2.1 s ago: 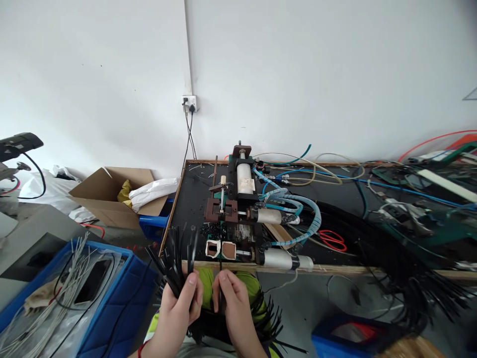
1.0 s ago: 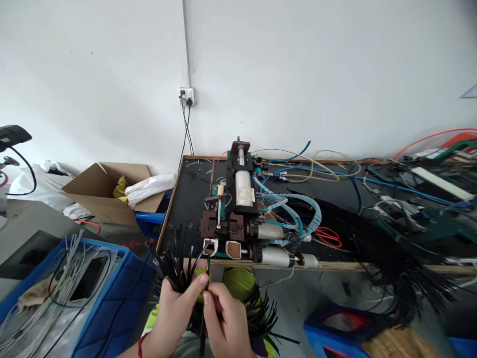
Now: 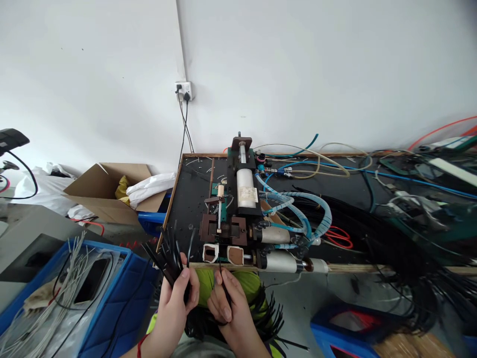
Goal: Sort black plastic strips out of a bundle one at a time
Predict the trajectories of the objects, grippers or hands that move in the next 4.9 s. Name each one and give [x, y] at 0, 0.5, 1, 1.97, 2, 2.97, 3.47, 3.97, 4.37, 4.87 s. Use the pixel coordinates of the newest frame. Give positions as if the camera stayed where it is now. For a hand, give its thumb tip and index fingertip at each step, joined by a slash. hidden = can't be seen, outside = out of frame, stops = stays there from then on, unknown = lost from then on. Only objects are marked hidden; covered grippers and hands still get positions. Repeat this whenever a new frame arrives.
bundle of black plastic strips: [173, 271] [172, 282] [182, 299] [167, 281] [167, 281] [169, 283] [169, 283] [185, 303] [178, 297] [170, 285]
black plastic strip: hidden hidden [209, 282] [225, 282] [225, 281] [222, 276] [218, 284] hidden hidden hidden
black plastic strip: hidden hidden hidden hidden hidden hidden hidden [212, 278] [245, 301] [204, 298]
left hand: [188, 263]/[188, 265] [192, 272]/[193, 275] [206, 294]/[204, 296] [190, 269]/[193, 264] [190, 270]/[194, 267] [189, 272]/[194, 277] [185, 274]/[189, 289] [205, 304]/[216, 306] [197, 292]/[205, 303] [195, 275]/[196, 267]
right hand: [222, 268]/[217, 280] [217, 279]/[214, 298] unknown

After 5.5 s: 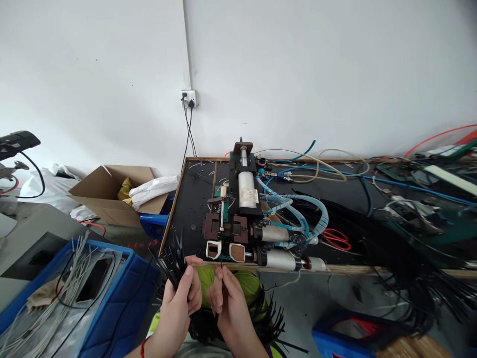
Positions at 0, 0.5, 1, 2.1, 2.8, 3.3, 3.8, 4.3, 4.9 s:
bundle of black plastic strips: [175, 274] [175, 276] [192, 293] [182, 270] [187, 270] [187, 270] [181, 273] [194, 288] [187, 287]
black plastic strip: hidden hidden [226, 284] [225, 269] [230, 267] [228, 267] [225, 270] [266, 303] hidden
black plastic strip: hidden hidden hidden hidden hidden hidden hidden [221, 274] [260, 285]
left hand: [193, 263]/[198, 262] [193, 268]/[193, 290] [217, 297]/[214, 298] [201, 259]/[202, 260] [207, 261]/[208, 266] [206, 262]/[207, 266] [199, 266]/[197, 284] [217, 288]/[211, 287] [206, 279]/[215, 280]
right hand: [224, 264]/[217, 277] [227, 276]/[218, 291] [256, 310]/[249, 301] [228, 270]/[224, 284] [233, 264]/[231, 280] [232, 265]/[228, 279] [229, 270]/[222, 286] [263, 312]/[255, 331] [248, 287]/[231, 292]

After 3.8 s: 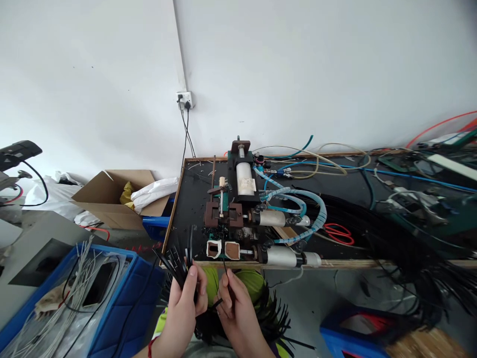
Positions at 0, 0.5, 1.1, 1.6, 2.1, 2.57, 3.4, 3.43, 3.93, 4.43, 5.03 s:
bundle of black plastic strips: [181, 273] [195, 288] [188, 288] [187, 270] [184, 265] [182, 271] [190, 295] [194, 299] [184, 275] stops
black plastic strip: [225, 270] [268, 301] hidden hidden hidden hidden hidden hidden hidden hidden hidden
black plastic strip: hidden [221, 273] [260, 283] [220, 279] [225, 267] [222, 265] hidden hidden hidden hidden hidden
black plastic strip: hidden hidden hidden hidden hidden hidden [212, 272] [216, 277] [249, 277] [229, 273] [226, 266]
left hand: [198, 266]/[197, 284] [217, 287]/[212, 287] [205, 279]/[215, 279] [204, 259]/[206, 256] [198, 255]/[204, 261] [196, 258]/[204, 255] [206, 287]/[217, 297] [210, 290]/[222, 300] [201, 265]/[212, 267] [202, 258]/[205, 254] [203, 259]/[204, 266]
right hand: [229, 269]/[223, 286] [264, 309]/[258, 330] [247, 285]/[232, 291] [225, 282]/[217, 305] [225, 263]/[221, 276] [224, 261]/[219, 276] [278, 310]/[274, 313] [278, 310]/[274, 313] [241, 282]/[230, 285] [231, 274]/[224, 291] [227, 266]/[224, 277]

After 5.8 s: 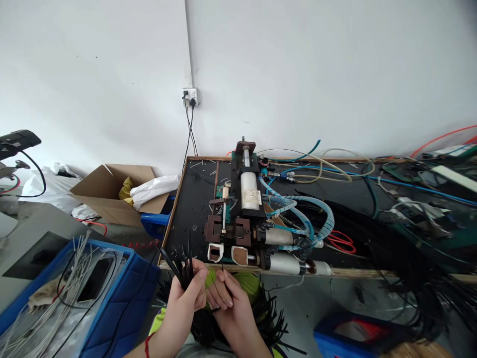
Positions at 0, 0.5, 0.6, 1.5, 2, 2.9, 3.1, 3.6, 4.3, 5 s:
bundle of black plastic strips: [185, 275] [182, 275] [181, 276] [197, 296] [187, 286] [183, 270] [182, 271] [177, 272] [173, 273] [171, 280]
black plastic strip: hidden hidden hidden [224, 283] [213, 284] [223, 264] [222, 265] [224, 266] hidden hidden
left hand: [205, 266]/[204, 271] [195, 265]/[192, 282] [195, 266]/[193, 286] [215, 298]/[214, 296] [207, 272]/[208, 275] [203, 256]/[203, 269] [202, 257]/[202, 268] [195, 259]/[199, 270] [192, 265]/[198, 278] [188, 269]/[193, 285]

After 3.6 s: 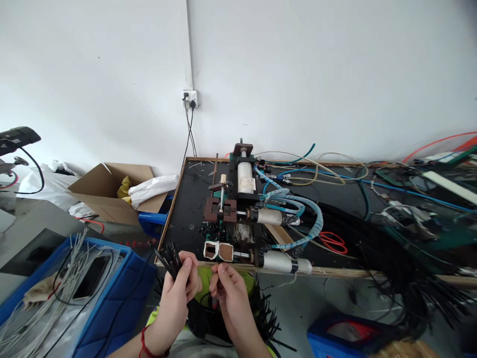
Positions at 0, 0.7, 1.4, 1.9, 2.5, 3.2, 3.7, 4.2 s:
bundle of black plastic strips: [174, 267] [169, 268] [168, 274] [186, 279] [185, 278] [174, 260] [178, 256] [183, 259]
left hand: [191, 255]/[195, 266] [188, 260]/[193, 273] [184, 264]/[189, 280] [194, 277]/[202, 283] [197, 277]/[203, 293] [180, 252]/[193, 256] [188, 254]/[195, 265] [199, 255]/[200, 262]
right hand: [219, 264]/[212, 273] [221, 317]/[209, 308] [188, 356]/[178, 336] [186, 337]/[190, 326] [221, 281]/[211, 287] [229, 274]/[226, 299] stops

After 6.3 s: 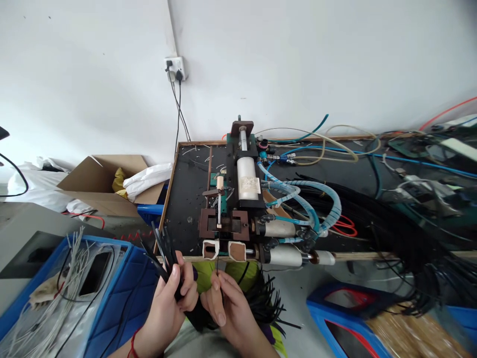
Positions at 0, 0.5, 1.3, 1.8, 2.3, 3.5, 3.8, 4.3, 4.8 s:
bundle of black plastic strips: [168, 266] [162, 271] [177, 296] [167, 295] [167, 269] [174, 259] [169, 263] [174, 266] [172, 262]
black plastic strip: hidden hidden [206, 279] [240, 286] [208, 286] [205, 290] [227, 275] [223, 273] [219, 271]
left hand: [177, 263]/[183, 268] [178, 265]/[177, 269] [198, 294]/[198, 289] [188, 291]/[200, 292] [196, 262]/[199, 266] [197, 260]/[191, 287] [184, 258]/[195, 272] [169, 263]/[193, 268] [181, 257]/[182, 276]
right hand: [218, 272]/[215, 288] [219, 272]/[216, 289] [262, 324]/[269, 357] [233, 290]/[218, 298] [214, 291]/[209, 315] [209, 302]/[205, 325] [228, 277]/[223, 298] [222, 273]/[220, 291] [221, 273]/[221, 291]

